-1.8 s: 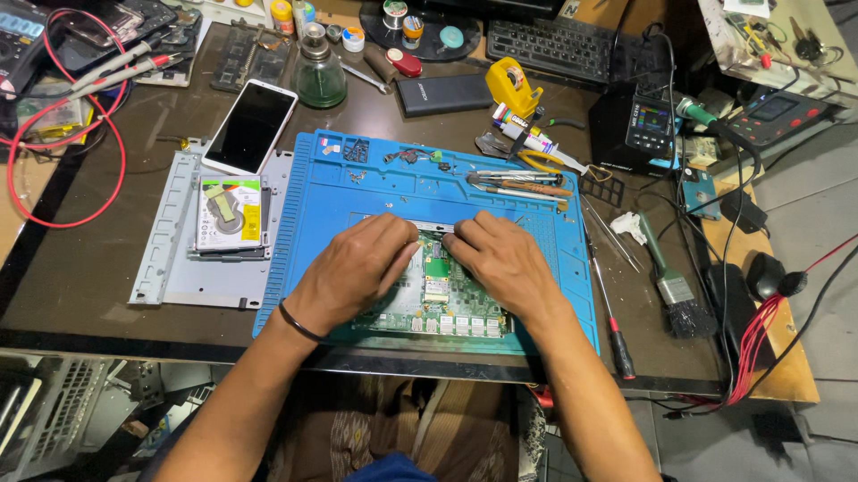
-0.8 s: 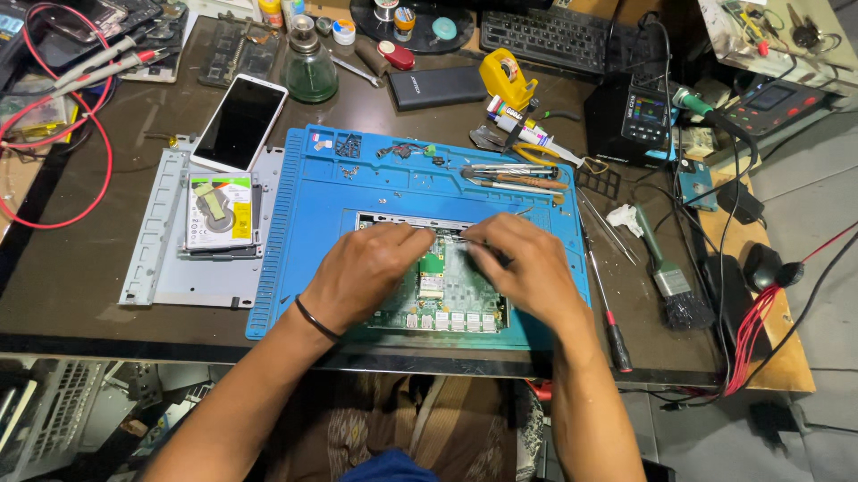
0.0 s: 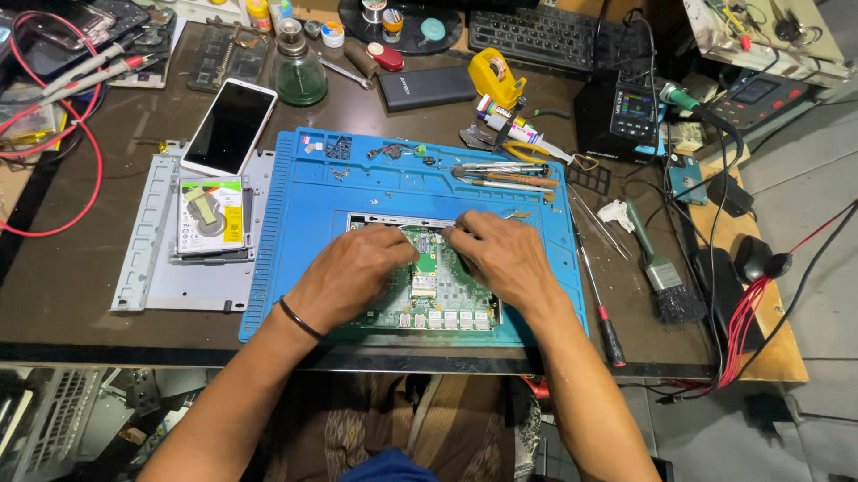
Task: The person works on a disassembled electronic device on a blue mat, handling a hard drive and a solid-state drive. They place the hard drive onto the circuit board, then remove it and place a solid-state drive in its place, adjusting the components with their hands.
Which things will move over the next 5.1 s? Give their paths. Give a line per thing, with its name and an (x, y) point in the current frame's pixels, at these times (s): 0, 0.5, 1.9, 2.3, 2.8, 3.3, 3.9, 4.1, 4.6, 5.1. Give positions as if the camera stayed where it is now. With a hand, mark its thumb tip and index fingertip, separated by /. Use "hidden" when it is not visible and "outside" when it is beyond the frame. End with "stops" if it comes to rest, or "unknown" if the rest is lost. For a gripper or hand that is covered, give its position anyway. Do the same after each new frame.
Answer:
thin white antenna wire: (429, 232) (431, 236) (425, 246) (428, 247) (431, 247) (430, 247) (430, 247) (430, 247) (423, 260) (423, 260)
left hand: (400, 253)/(408, 268) (405, 241)/(414, 251) (398, 251)/(401, 262) (402, 253)/(408, 263) (404, 260)/(415, 263) (398, 260)/(416, 262) (392, 258)/(414, 262) (394, 258)/(414, 262) stops
right hand: (461, 238)/(456, 244) (449, 246)/(435, 244) (443, 256)/(436, 257) (451, 255)/(434, 261) (460, 249)/(439, 258) (458, 248)/(439, 255) (456, 248)/(437, 256) (457, 248)/(439, 256) (452, 280)/(429, 279) (458, 279)/(427, 274)

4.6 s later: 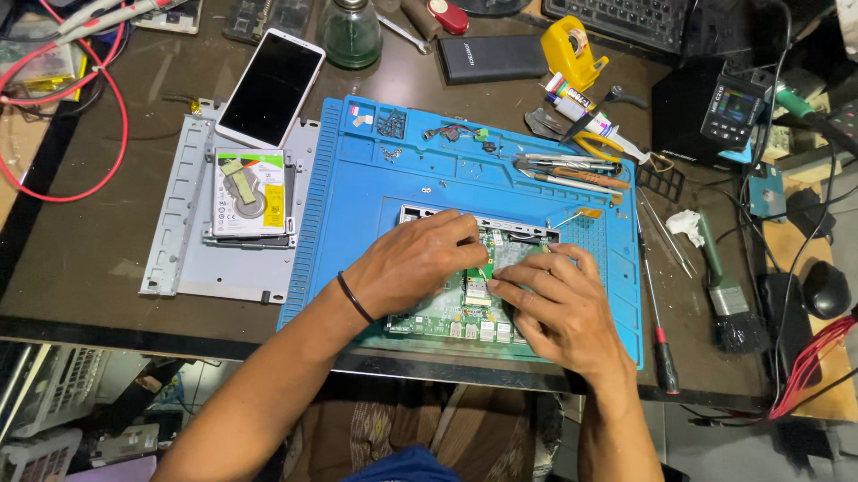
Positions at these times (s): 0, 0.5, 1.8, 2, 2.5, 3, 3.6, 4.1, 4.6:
left hand: (453, 254)/(476, 264) (450, 254)/(478, 263) (454, 253)/(480, 264) (453, 254)/(478, 265) (452, 253)/(478, 264) (457, 262)/(470, 272) (445, 262)/(464, 277) stops
right hand: (517, 296)/(491, 292) (524, 295)/(490, 287) (511, 297)/(491, 289) (506, 297)/(491, 289) (517, 294)/(488, 288) (560, 289)/(530, 275) (557, 286)/(527, 275) stops

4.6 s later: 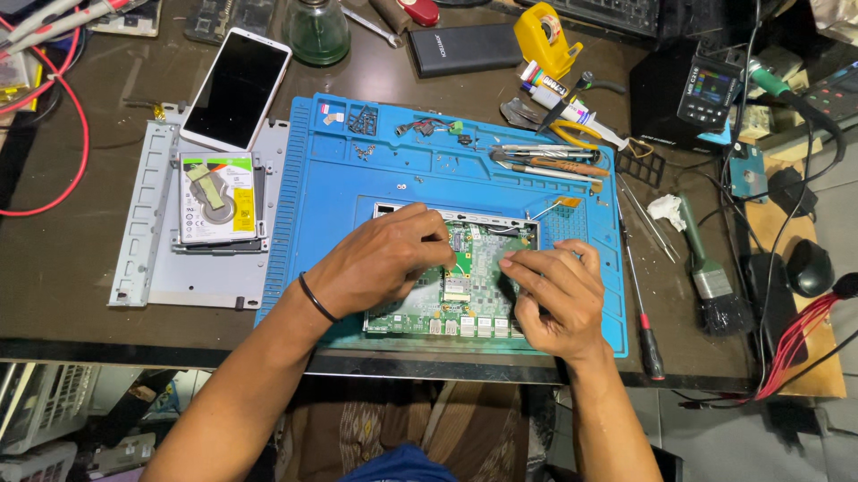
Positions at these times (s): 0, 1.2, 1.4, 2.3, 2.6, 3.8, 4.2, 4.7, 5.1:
thin white antenna wire: (456, 254) (453, 255) (454, 253) (433, 239) (437, 235) (445, 241) stops
left hand: (422, 259)/(439, 274) (421, 257)/(441, 270) (420, 259)/(441, 270) (415, 231)/(415, 228) (427, 245)/(420, 244) (440, 227)/(435, 211) stops
right hand: (528, 282)/(499, 270) (476, 295)/(459, 285) (477, 295)/(457, 285) (529, 258)/(515, 238) (542, 230)/(536, 220) (545, 225)/(543, 222) (528, 230)/(527, 219) (516, 219)/(518, 225) (503, 247)/(495, 244)

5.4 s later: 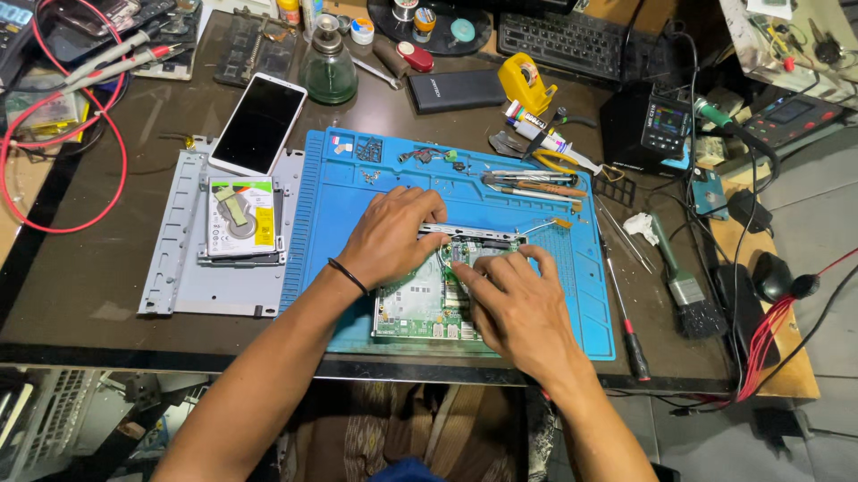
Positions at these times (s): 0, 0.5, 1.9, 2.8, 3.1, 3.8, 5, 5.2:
slim silver screwdriver: (531, 292) (531, 292) (531, 292) (546, 266) (562, 277) (524, 200) stops
left hand: (439, 238)/(439, 221) (434, 251)/(438, 226) (449, 250)/(450, 250) (380, 301)/(381, 275) (374, 300)/(374, 274) (364, 297)/(368, 277) (476, 464)/(462, 462) (331, 328)/(335, 309)
right hand: (476, 290)/(457, 274) (443, 285)/(439, 262) (582, 304)/(587, 280) (542, 290)/(557, 276) (581, 295)/(586, 291) (548, 211)/(544, 192) outside/(434, 395) (419, 460)/(404, 416)

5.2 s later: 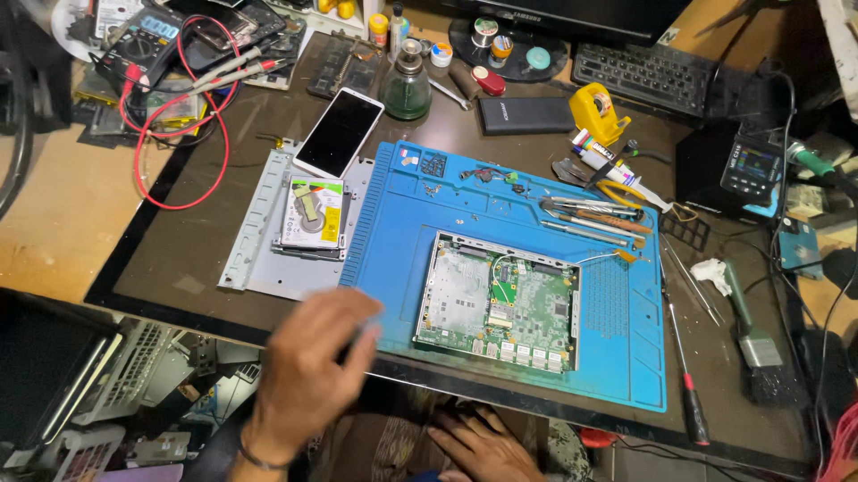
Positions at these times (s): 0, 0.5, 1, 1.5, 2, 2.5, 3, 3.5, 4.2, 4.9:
hard drive with white and green label: (312, 214) (309, 210) (312, 207) (318, 201) (371, 250) (382, 150) (382, 171) (380, 168) (400, 174) (411, 174)
left hand: (375, 326)/(381, 309) (344, 218)/(295, 171) (343, 218)/(292, 167) (343, 213)/(299, 162) (359, 249)/(375, 219) (359, 132)/(402, 135) (356, 155)/(395, 158) (369, 159)/(395, 145) (389, 168)/(388, 139) (402, 178)/(386, 133)
right hand: (439, 475)/(431, 428) (449, 447)/(440, 418) (453, 450)/(446, 422) (453, 448)/(453, 441) (453, 450)/(462, 451) (451, 448)/(443, 422) (452, 446)/(445, 419) (452, 444)/(443, 417) (450, 449)/(440, 423) (453, 442)/(445, 412)

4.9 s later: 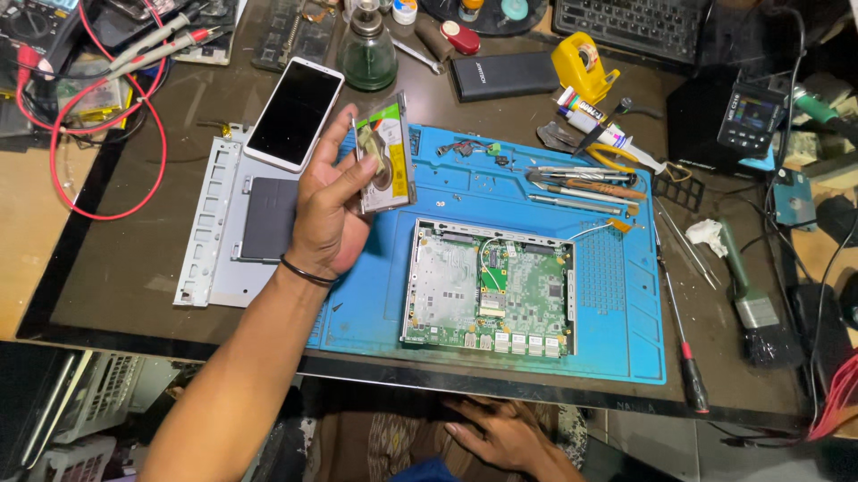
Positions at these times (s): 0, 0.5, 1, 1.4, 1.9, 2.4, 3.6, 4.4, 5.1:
hard drive with white and green label: (383, 155) (390, 168) (447, 217) (470, 239) (493, 288) (485, 295) (451, 315) (451, 293) (449, 294)
left hand: (374, 161)/(351, 108) (384, 171)/(356, 118) (433, 221)/(419, 151) (435, 212)/(442, 173) (457, 261)/(460, 235) (453, 262)/(453, 241) (442, 240)/(442, 229) (433, 246)/(424, 243) (435, 250)/(427, 246)
right hand: (453, 430)/(443, 398) (451, 435)/(448, 423) (475, 295)/(480, 258) (476, 286)/(476, 269) (522, 348)/(508, 324) (498, 362)/(490, 342) (461, 373)/(460, 361) (454, 347)/(454, 332) (458, 343)/(455, 329)

